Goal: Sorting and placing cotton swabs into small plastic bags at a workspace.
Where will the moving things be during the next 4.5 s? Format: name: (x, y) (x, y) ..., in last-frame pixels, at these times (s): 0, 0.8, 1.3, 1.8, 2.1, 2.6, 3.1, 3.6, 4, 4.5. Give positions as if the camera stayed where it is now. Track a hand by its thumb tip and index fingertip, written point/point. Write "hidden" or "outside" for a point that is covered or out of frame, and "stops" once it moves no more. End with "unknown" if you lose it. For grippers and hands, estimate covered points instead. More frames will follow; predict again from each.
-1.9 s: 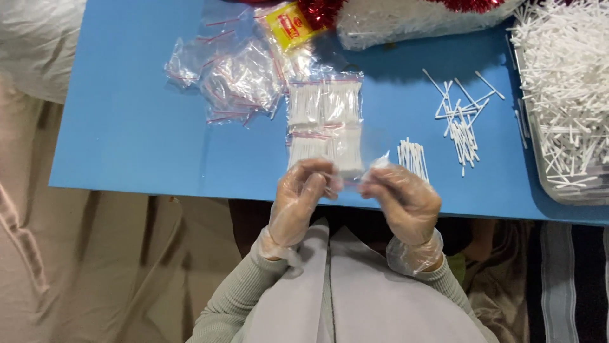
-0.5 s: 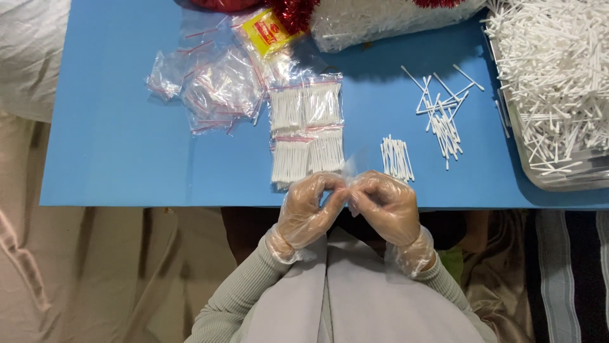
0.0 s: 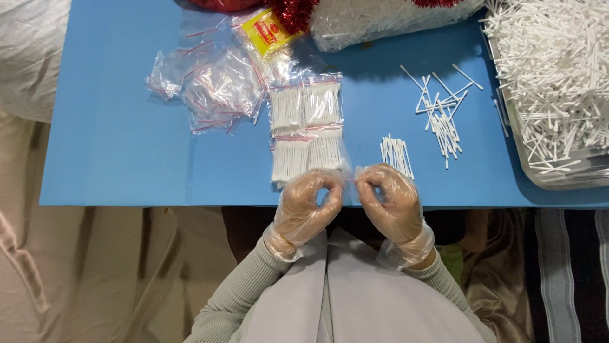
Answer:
small clear zip bag: (349, 174) (330, 174) (332, 169) (333, 163) (335, 164) (337, 173) (335, 190) (339, 189) (364, 196) (373, 194)
white cotton swab: hidden hidden hidden hidden hidden hidden hidden hidden (402, 150) (424, 140)
left hand: (345, 186)/(341, 193) (326, 179)/(332, 176) (320, 158)/(319, 160) (326, 164)/(324, 163) (335, 161)/(330, 164) (358, 200)/(346, 157) (355, 230)/(357, 187) (364, 218)/(357, 177) (384, 225)/(382, 183) (398, 223)/(394, 175)
right hand: (360, 181)/(360, 187) (337, 193)/(336, 187) (336, 194)/(329, 194) (333, 173)/(332, 174) (330, 172)/(329, 167) (341, 185)/(345, 181) (336, 209)/(339, 210) (412, 145)/(415, 143) (409, 147)/(408, 153) (418, 140)/(427, 125)

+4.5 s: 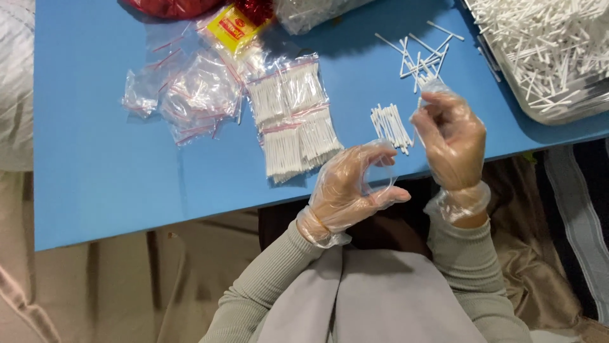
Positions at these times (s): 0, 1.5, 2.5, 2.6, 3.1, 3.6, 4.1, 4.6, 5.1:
small clear zip bag: (379, 174) (398, 164) (424, 148) (429, 147) (422, 146) (410, 147) (409, 144) (411, 147) (431, 148)
white cotton swab: hidden hidden (471, 112) (494, 113) hidden hidden hidden hidden hidden
white cotton swab: hidden hidden hidden hidden hidden hidden hidden (432, 134) (483, 137)
left hand: (410, 199)/(396, 150) (436, 161)/(408, 135) (459, 153)/(433, 123) (464, 153)/(438, 120) (461, 148)/(434, 113) (444, 149)/(417, 117) (440, 139)/(420, 113) (437, 139)/(428, 117) (466, 152)/(448, 120)
right hand: (413, 112)/(420, 95) (425, 122)/(423, 123) (470, 98)/(485, 73) (495, 105)/(532, 78) (464, 117)/(453, 112) (418, 108)/(422, 115) (446, 118)/(441, 126) (424, 153)/(428, 150) (491, 124)/(522, 121)

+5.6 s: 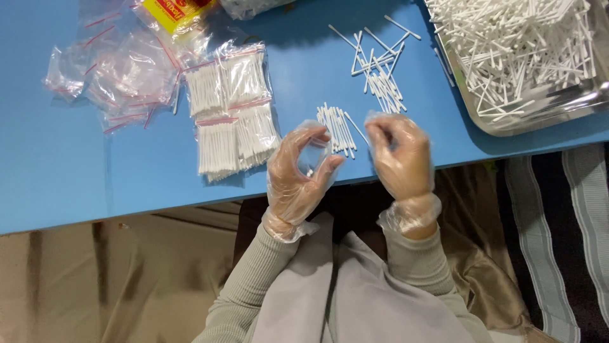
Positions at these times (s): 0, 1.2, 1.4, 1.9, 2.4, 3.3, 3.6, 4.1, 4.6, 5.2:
small clear zip bag: (313, 158) (325, 163) (314, 159) (314, 157) (328, 154) (312, 150) (313, 152) (324, 153) (328, 156) (315, 156)
white cotton swab: (357, 129) (340, 158) hidden hidden hidden hidden hidden hidden hidden hidden
white cotton swab: hidden hidden hidden (346, 114) (375, 135) hidden hidden hidden hidden hidden
white cotton swab: hidden hidden hidden hidden (338, 125) (338, 125) (338, 125) (338, 125) (338, 125) (359, 113)
left hand: (348, 153)/(325, 127) (348, 154)/(340, 135) (348, 156)/(326, 132) (344, 152)/(324, 130) (357, 155)/(338, 130) (350, 147)/(322, 123) (349, 150)/(325, 129) (358, 162)/(334, 132) (363, 157)/(339, 131) (350, 153)/(328, 131)
right hand: (369, 129)/(366, 129) (337, 158)/(341, 157) (366, 128)/(364, 122) (348, 117)/(352, 108) (378, 113)/(387, 91) (354, 112)/(353, 115) (349, 110)/(350, 101) (366, 113)/(381, 84) (361, 129)/(353, 125) (353, 120)/(358, 108)

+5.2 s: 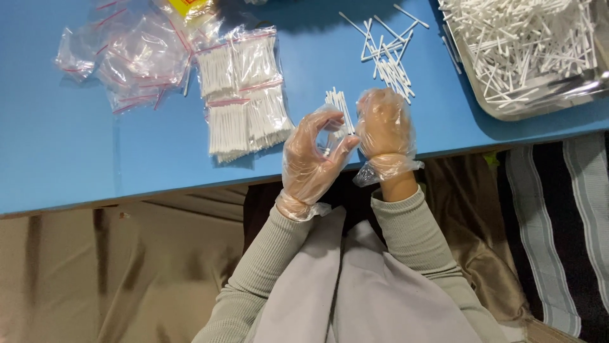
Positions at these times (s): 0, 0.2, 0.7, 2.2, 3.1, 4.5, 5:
small clear zip bag: (328, 138) (328, 140) (339, 146) (323, 144) (315, 145) (310, 142) (298, 142)
white cotton swab: (373, 96) (376, 95) (355, 134) hidden hidden hidden hidden
left hand: (362, 136)/(341, 113) (364, 139)/(343, 114) (366, 143)/(354, 120) (357, 143)/(333, 118) (350, 147)/(325, 122) (345, 138)/(321, 114) (330, 130)/(312, 111)
right hand: (362, 110)/(366, 99) (380, 95)/(380, 75) (358, 130)/(356, 129) (382, 95)/(400, 78) (344, 104)/(351, 107) (371, 98)/(363, 95) (354, 95)/(356, 90)

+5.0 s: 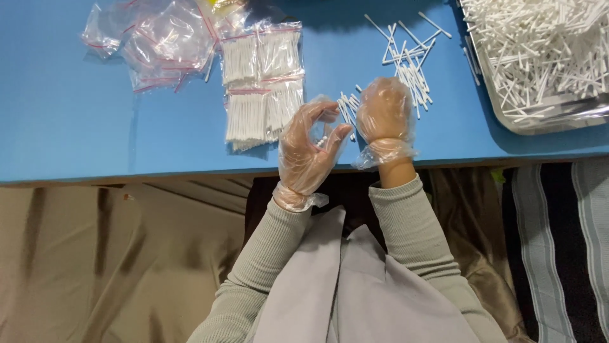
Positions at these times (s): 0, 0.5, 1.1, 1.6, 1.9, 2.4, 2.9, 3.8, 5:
small clear zip bag: (321, 133) (335, 137) (343, 138) (338, 140) (344, 140) (350, 146) (331, 155) (336, 160) (328, 152)
white cotton swab: (362, 93) (395, 105) hidden hidden hidden hidden hidden hidden hidden
left hand: (354, 124)/(338, 104) (368, 139)/(348, 111) (374, 142)/(358, 117) (368, 142)/(351, 119) (371, 143)/(355, 119) (378, 149)/(363, 124) (364, 151)/(349, 127) (363, 159)/(353, 140) (351, 145)/(340, 132)
right hand: (372, 96)/(374, 91) (399, 87)/(419, 60) (373, 124)/(371, 127) (360, 103)/(365, 106) (370, 97)/(373, 98) (380, 119)/(375, 126) (367, 104)/(366, 99) (399, 121)/(414, 111) (359, 107)/(361, 112)

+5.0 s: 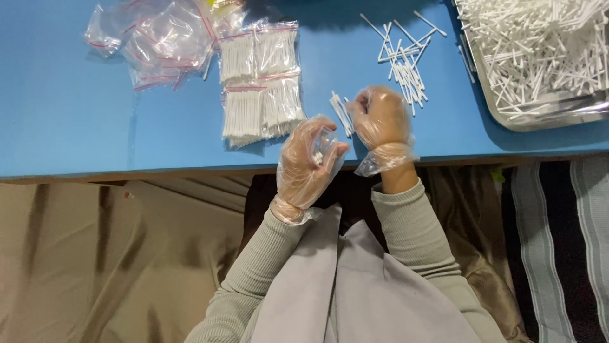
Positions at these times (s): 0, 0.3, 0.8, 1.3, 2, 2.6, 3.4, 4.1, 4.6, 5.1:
small clear zip bag: (324, 147) (324, 146) (334, 151) (326, 144) (326, 139) (344, 142) (324, 139) (334, 144) (316, 141) (330, 144)
white cotton swab: hidden (354, 96) (375, 143) hidden hidden hidden hidden hidden hidden hidden
white cotton swab: hidden hidden (351, 109) (351, 109) (358, 91) (353, 131) hidden hidden hidden hidden
white cotton swab: hidden hidden (351, 103) (351, 103) (351, 103) (351, 103) (350, 96) (338, 143) hidden hidden
left hand: (347, 140)/(335, 127) (347, 141)/(336, 129) (358, 146)/(346, 129) (352, 139)/(342, 123) (349, 131)/(339, 117) (352, 132)/(356, 108) (347, 132)/(338, 118) (348, 136)/(348, 112) (337, 131)/(329, 119) (354, 136)/(344, 124)
right hand: (357, 103)/(359, 108) (363, 94)/(366, 99) (406, 126)/(414, 124) (371, 102)/(357, 100) (365, 96)/(363, 96) (357, 126)/(356, 123) (358, 103)/(357, 95) (338, 138)/(339, 127) (330, 102)/(346, 98) (362, 91)/(360, 83)

